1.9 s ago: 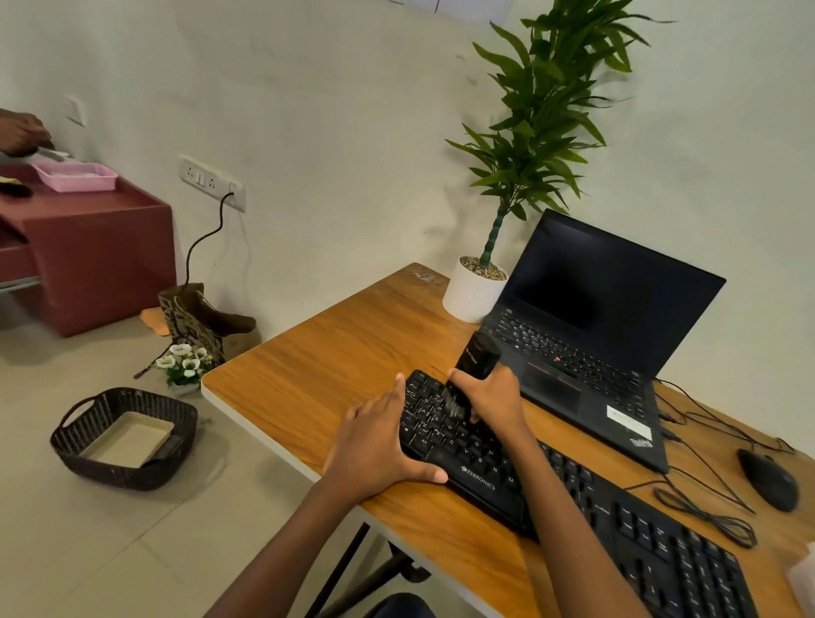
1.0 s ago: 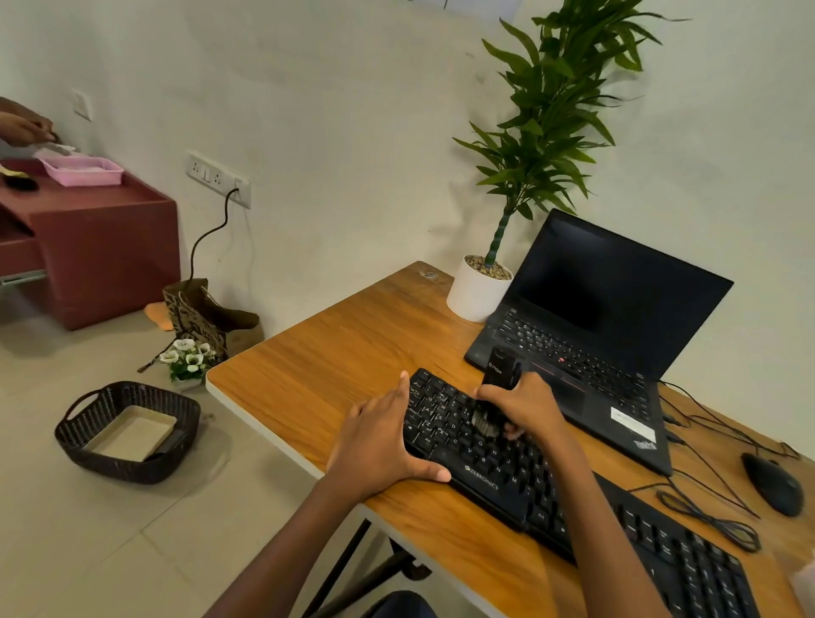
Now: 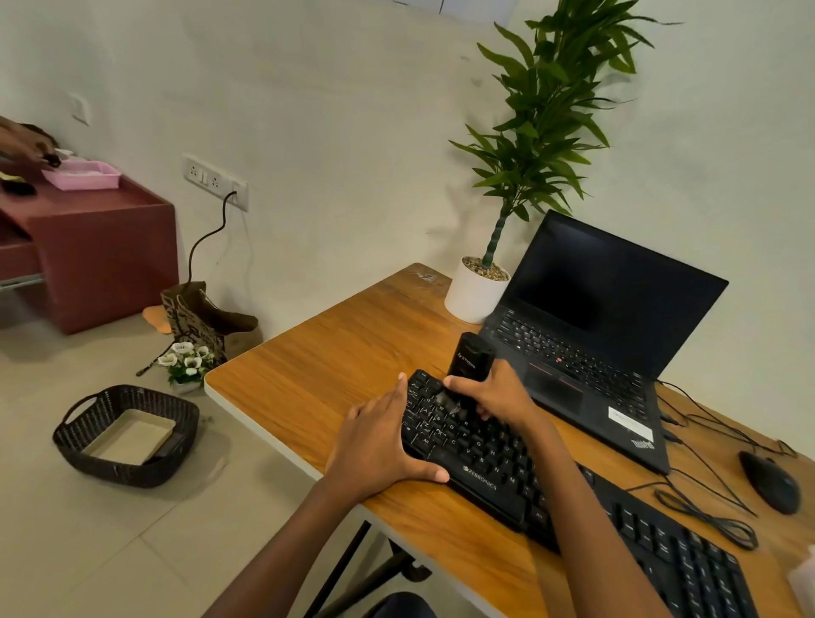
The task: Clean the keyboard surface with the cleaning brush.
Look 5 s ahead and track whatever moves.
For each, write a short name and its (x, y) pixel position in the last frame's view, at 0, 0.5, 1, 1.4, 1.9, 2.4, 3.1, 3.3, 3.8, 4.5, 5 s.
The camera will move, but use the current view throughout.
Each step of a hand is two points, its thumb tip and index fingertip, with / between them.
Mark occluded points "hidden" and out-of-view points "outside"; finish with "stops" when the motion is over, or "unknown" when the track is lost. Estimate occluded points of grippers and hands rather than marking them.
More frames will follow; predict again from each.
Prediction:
black cleaning brush: (466, 372) (452, 368) (435, 360) (469, 375) (460, 367) (420, 357) (437, 364) (430, 354) (433, 352) (498, 378) (479, 393)
right hand: (443, 379)/(458, 381) (434, 382)/(445, 375) (414, 370)/(427, 359) (454, 397)/(460, 371) (443, 388)/(450, 368) (401, 371)/(413, 353) (419, 382)/(429, 362) (409, 368)/(422, 353) (413, 365)/(422, 349) (473, 375)/(482, 364) (456, 382)/(479, 375)

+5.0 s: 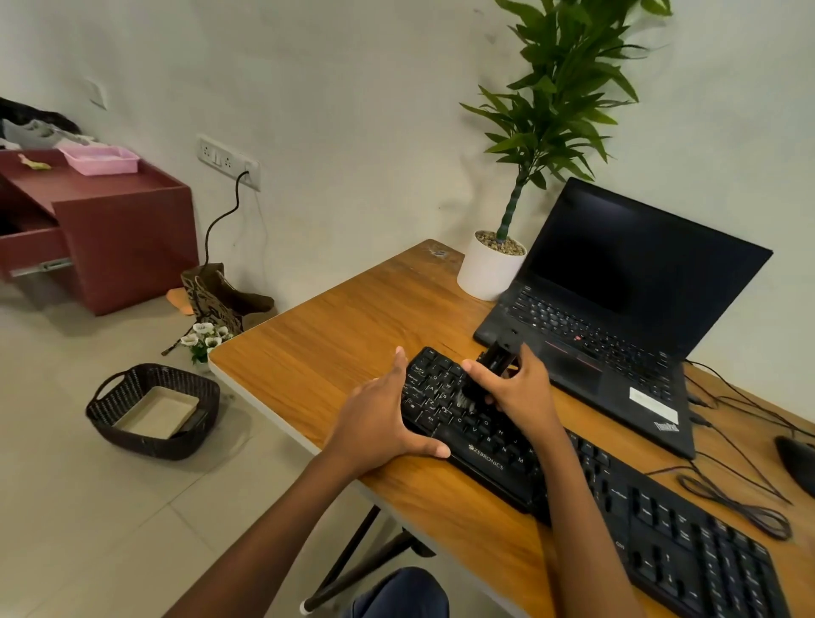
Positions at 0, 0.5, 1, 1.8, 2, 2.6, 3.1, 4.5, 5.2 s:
right hand: (462, 360)/(487, 353) (465, 367)/(488, 355) (466, 365)/(489, 356) (452, 380)/(472, 381) (449, 372)/(474, 372) (451, 378)/(472, 381) (450, 374)/(472, 382) (450, 386)/(463, 397) (447, 370)/(455, 382)

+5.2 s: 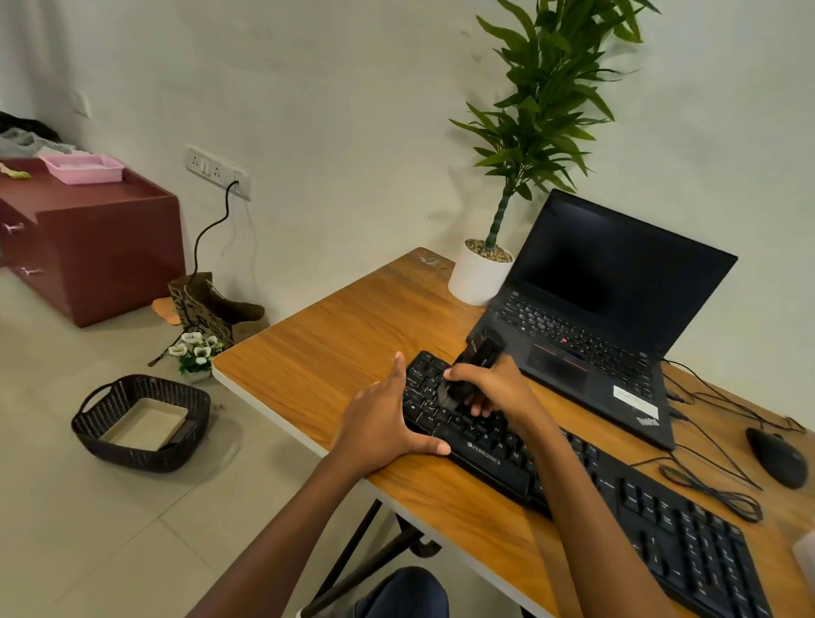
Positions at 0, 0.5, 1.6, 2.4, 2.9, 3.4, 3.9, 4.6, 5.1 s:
black cleaning brush: (470, 370) (472, 376) (457, 380) (460, 367) (457, 370) (453, 362) (449, 362) (442, 351) (430, 355)
right hand: (445, 372)/(453, 382) (448, 377)/(458, 394) (430, 394)/(439, 390) (434, 370)/(444, 382) (434, 377)/(442, 388) (432, 370)/(442, 378) (426, 366)/(436, 376) (418, 356)/(430, 361) (409, 365)/(418, 374)

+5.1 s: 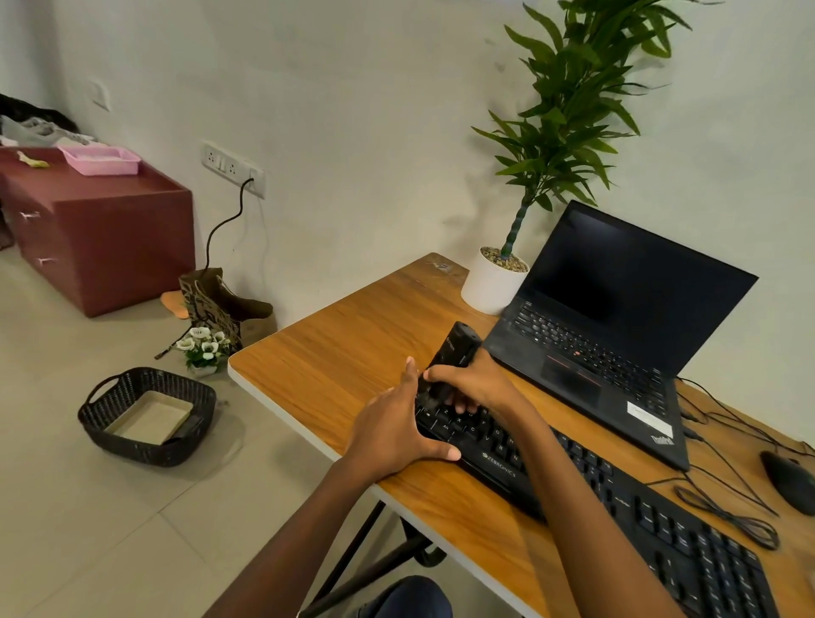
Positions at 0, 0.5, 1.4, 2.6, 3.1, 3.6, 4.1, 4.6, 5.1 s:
black cleaning brush: (447, 363) (458, 375) (458, 388) (466, 335) (477, 386) (802, 590) (489, 382) (620, 436) outside
left hand: (465, 452)/(412, 351) (458, 447)/(407, 346) (443, 433)/(391, 338) (446, 432)/(388, 335) (443, 433)/(392, 335) (442, 436)/(399, 345) (448, 415)/(403, 346) (446, 393)/(414, 349) outside/(690, 529)
right hand: (425, 373)/(434, 382) (435, 384)/(446, 387) (436, 409)/(440, 395) (444, 341)/(457, 341) (451, 397)/(463, 406) (751, 583)/(772, 591) (474, 378)/(486, 375) (599, 430)/(615, 434) (809, 581)/outside

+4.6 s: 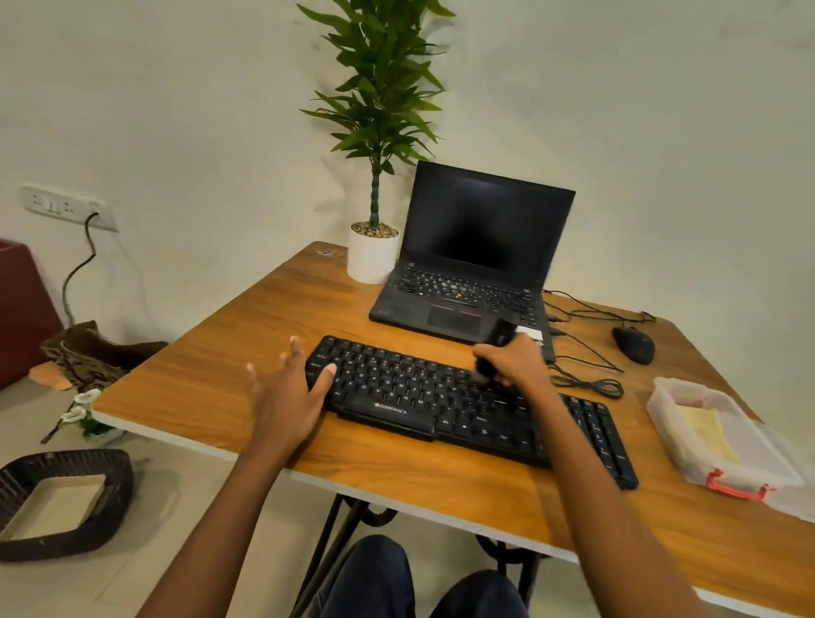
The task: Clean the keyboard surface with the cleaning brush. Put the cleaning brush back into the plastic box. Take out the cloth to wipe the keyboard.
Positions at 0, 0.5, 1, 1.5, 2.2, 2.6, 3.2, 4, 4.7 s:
black cleaning brush: (493, 350) (658, 411) (658, 483) (616, 518) stops
pale yellow cloth: (708, 432) (708, 432) (708, 432) (708, 432) (686, 418) (771, 385) (610, 417) (446, 366) (609, 435)
left hand: (329, 362)/(293, 333) (555, 468)/(547, 403) (572, 437)/(579, 398) (613, 529)/(613, 466) (582, 472)/(596, 447) (525, 420)/(539, 402) (356, 361)/(344, 343) (351, 359)/(333, 343) (350, 360)/(332, 341)
right hand: (474, 351)/(488, 350) (628, 408)/(643, 414) (639, 509)/(659, 477) (631, 523)/(617, 480) (695, 429)/(695, 426) (793, 369)/(782, 369) (623, 408)/(611, 391) (456, 345)/(443, 331) (564, 413)/(576, 392)

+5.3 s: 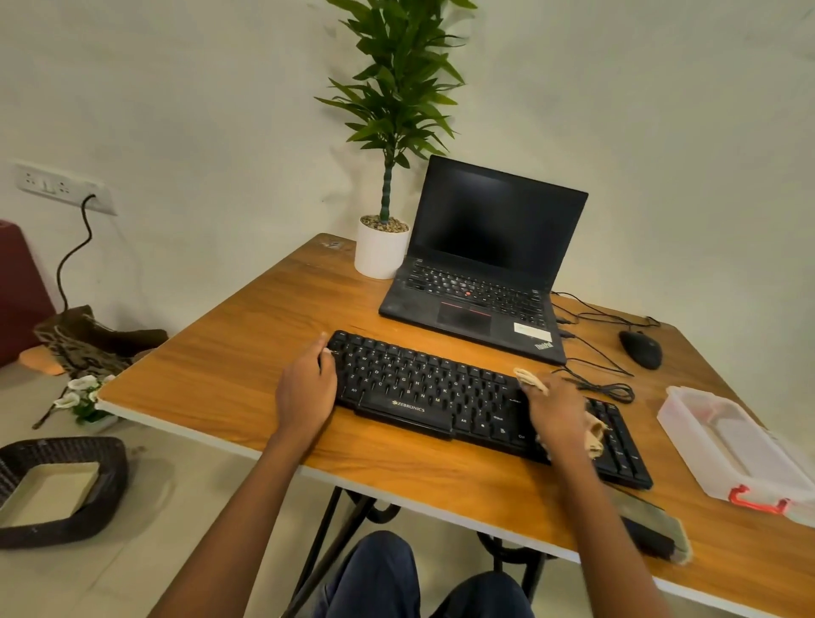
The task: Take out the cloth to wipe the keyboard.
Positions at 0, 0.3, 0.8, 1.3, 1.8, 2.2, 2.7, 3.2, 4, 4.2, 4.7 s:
pale yellow cloth: (567, 413) (455, 384) (365, 361) (392, 344) (357, 357) (400, 391) (529, 387) (573, 399) (557, 401) (514, 382) (401, 359)
left hand: (323, 346)/(322, 327) (309, 343)/(310, 325) (300, 333)/(290, 313) (322, 342)/(291, 316) (352, 400)/(296, 302) (356, 402)/(306, 304) (394, 416)/(364, 323) (479, 443)/(468, 361) (489, 440)/(469, 366) (492, 425)/(457, 350) (358, 369)/(305, 309)
right hand: (532, 385)/(525, 380) (418, 357)/(409, 348) (322, 358)/(309, 338) (403, 316)/(395, 296) (334, 377)/(311, 363) (411, 417)/(375, 408) (530, 373)/(498, 363) (582, 406)/(551, 372) (550, 373)/(544, 386) (505, 354)/(501, 365) (403, 336)/(404, 341)

